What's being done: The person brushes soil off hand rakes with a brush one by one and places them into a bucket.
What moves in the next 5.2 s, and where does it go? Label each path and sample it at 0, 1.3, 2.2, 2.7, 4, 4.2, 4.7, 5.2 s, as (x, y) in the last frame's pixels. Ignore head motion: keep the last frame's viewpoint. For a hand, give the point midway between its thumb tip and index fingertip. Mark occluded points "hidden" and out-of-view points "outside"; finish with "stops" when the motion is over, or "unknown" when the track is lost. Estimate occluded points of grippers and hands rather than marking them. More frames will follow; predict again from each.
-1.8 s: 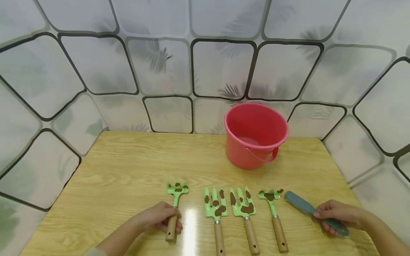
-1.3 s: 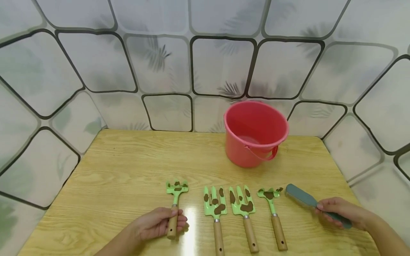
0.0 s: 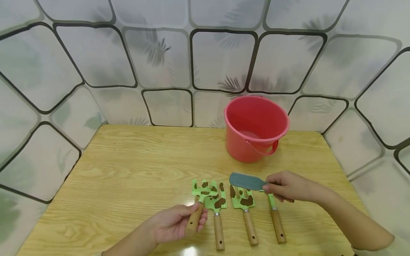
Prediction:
small green hand rake with wooden handle: (200, 203) (204, 199) (192, 196) (189, 195) (196, 208) (198, 209) (190, 202) (190, 203)
blue-grey cleaning brush: (265, 186) (226, 184) (228, 159) (236, 177) (214, 166) (220, 158) (236, 170) (235, 192)
left hand: (203, 207) (206, 201) (194, 199) (191, 197) (200, 208) (201, 213) (193, 205) (194, 208)
right hand: (268, 192) (228, 188) (229, 165) (239, 183) (217, 172) (222, 164) (239, 176) (239, 198)

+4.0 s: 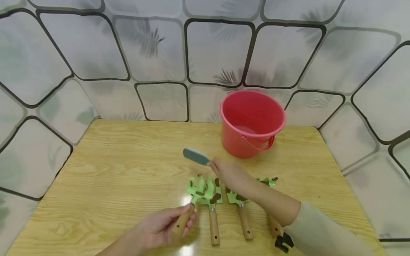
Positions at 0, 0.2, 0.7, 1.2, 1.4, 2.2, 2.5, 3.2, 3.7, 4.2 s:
small green hand rake with wooden handle: (191, 206) (192, 207) (185, 200) (184, 201) (185, 203) (195, 204) (203, 205) (190, 198) (188, 200) (201, 206)
blue-grey cleaning brush: (209, 163) (216, 155) (232, 167) (231, 189) (229, 187) (209, 183) (202, 163) (232, 178) (233, 185) (212, 186)
left hand: (194, 206) (195, 211) (187, 203) (188, 206) (189, 211) (200, 212) (208, 213) (196, 205) (192, 206) (206, 215)
right hand: (212, 169) (218, 160) (235, 173) (235, 195) (232, 194) (213, 187) (208, 170) (236, 185) (236, 191) (214, 192)

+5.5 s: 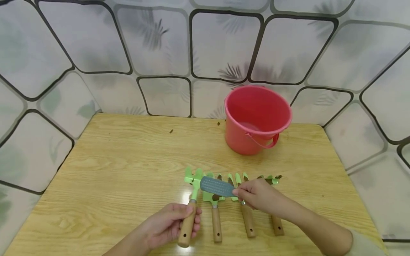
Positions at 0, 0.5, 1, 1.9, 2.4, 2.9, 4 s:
small green hand rake with wooden handle: (192, 203) (197, 205) (207, 204) (195, 197) (186, 185) (192, 188) (184, 180)
blue-grey cleaning brush: (234, 191) (227, 189) (218, 168) (242, 171) (246, 194) (230, 184) (248, 184)
left hand: (198, 210) (202, 213) (215, 213) (194, 206) (184, 183) (189, 185) (183, 178)
right hand: (237, 197) (228, 194) (217, 176) (241, 178) (247, 201) (230, 190) (250, 191)

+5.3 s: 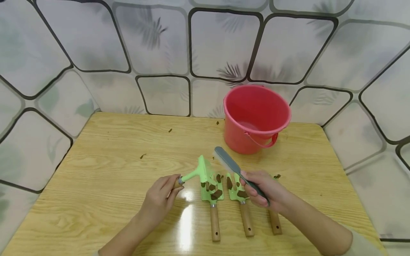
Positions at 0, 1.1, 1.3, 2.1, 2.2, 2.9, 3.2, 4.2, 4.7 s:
small green hand rake with wooden handle: (181, 181) (186, 187) (188, 190) (193, 197) (194, 197) (191, 188) (187, 182) (223, 129) (243, 119)
blue-grey cleaning brush: (240, 173) (231, 166) (235, 167) (229, 180) (224, 179) (214, 168) (234, 170) (276, 180) (278, 183)
left hand: (182, 182) (191, 193) (195, 194) (199, 204) (200, 204) (197, 191) (193, 186) (225, 132) (246, 114)
right hand: (242, 178) (231, 172) (235, 176) (231, 188) (224, 184) (218, 176) (237, 179) (276, 187) (277, 189)

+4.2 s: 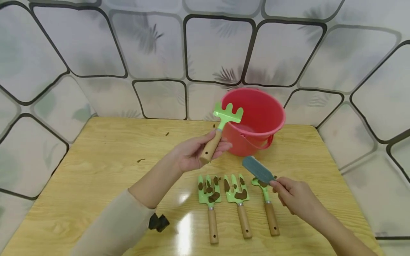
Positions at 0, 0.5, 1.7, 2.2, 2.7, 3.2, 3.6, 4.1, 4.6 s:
small green hand rake with wooden handle: (219, 132) (239, 122) hidden hidden hidden hidden hidden hidden hidden
blue-grey cleaning brush: (272, 181) (273, 183) (276, 185) (276, 187) (274, 189) (273, 190) (273, 193) (250, 207) (231, 202)
green three-pronged hand fork with wooden handle: (211, 208) (211, 208) (211, 208) (211, 208) (211, 207) (204, 201) (205, 198) (208, 201) (201, 199)
left hand: (221, 134) (241, 116) (237, 162) (208, 211) (211, 220) (204, 213) (210, 204) (210, 210) (204, 207)
right hand: (271, 187) (272, 189) (275, 191) (275, 193) (273, 195) (273, 197) (272, 199) (252, 214) (231, 210)

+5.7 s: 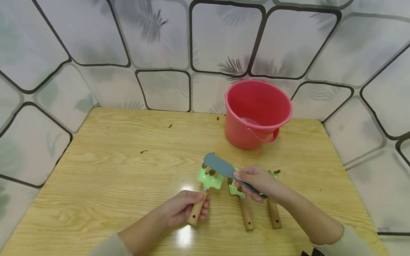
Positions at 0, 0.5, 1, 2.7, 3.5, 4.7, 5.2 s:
blue-grey cleaning brush: (235, 174) (254, 184) (226, 184) (218, 173) (247, 178) (210, 172) (234, 174)
green three-pronged hand fork with wooden handle: (204, 191) (199, 195) (209, 203) (215, 207) (196, 189) (210, 207) (197, 193)
left hand: (208, 198) (199, 203) (211, 211) (213, 215) (200, 198) (210, 212) (201, 201)
right hand: (236, 181) (257, 190) (230, 190) (220, 179) (250, 185) (212, 180) (236, 183)

